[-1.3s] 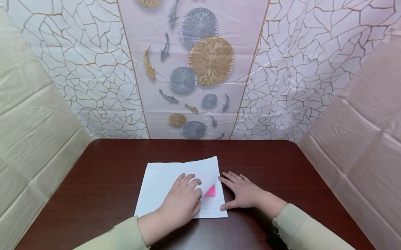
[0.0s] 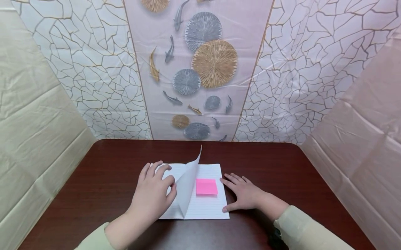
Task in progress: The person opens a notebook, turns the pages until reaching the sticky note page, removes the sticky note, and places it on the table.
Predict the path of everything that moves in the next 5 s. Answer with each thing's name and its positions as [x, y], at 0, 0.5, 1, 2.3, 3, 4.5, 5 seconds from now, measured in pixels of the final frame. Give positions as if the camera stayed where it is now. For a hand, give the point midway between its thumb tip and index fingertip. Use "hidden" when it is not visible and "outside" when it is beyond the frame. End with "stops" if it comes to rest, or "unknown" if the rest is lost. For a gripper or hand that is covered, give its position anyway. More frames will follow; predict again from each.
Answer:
left hand: [176, 184] [156, 194] [146, 206] [145, 215] [156, 202] [193, 189] unknown

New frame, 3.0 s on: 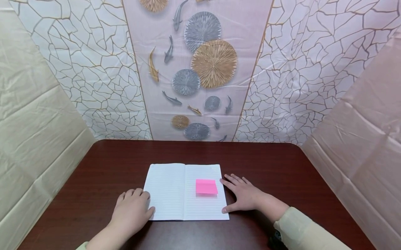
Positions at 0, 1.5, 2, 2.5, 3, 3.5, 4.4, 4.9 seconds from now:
pink sticky note: [206, 187] [206, 187] [206, 187] [206, 187] [206, 187] [206, 187] [201, 183] [203, 179]
left hand: [156, 203] [193, 190] unknown

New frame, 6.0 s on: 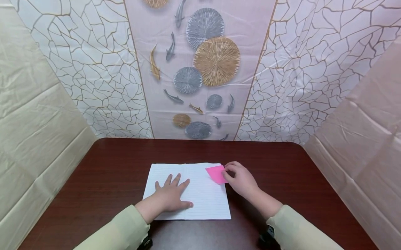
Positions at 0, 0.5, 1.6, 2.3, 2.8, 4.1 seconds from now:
pink sticky note: [217, 174] [222, 172] [235, 171] [235, 175] [235, 177] [233, 179]
right hand: [226, 172] [231, 168] [244, 170] [245, 178] [244, 182] [232, 179]

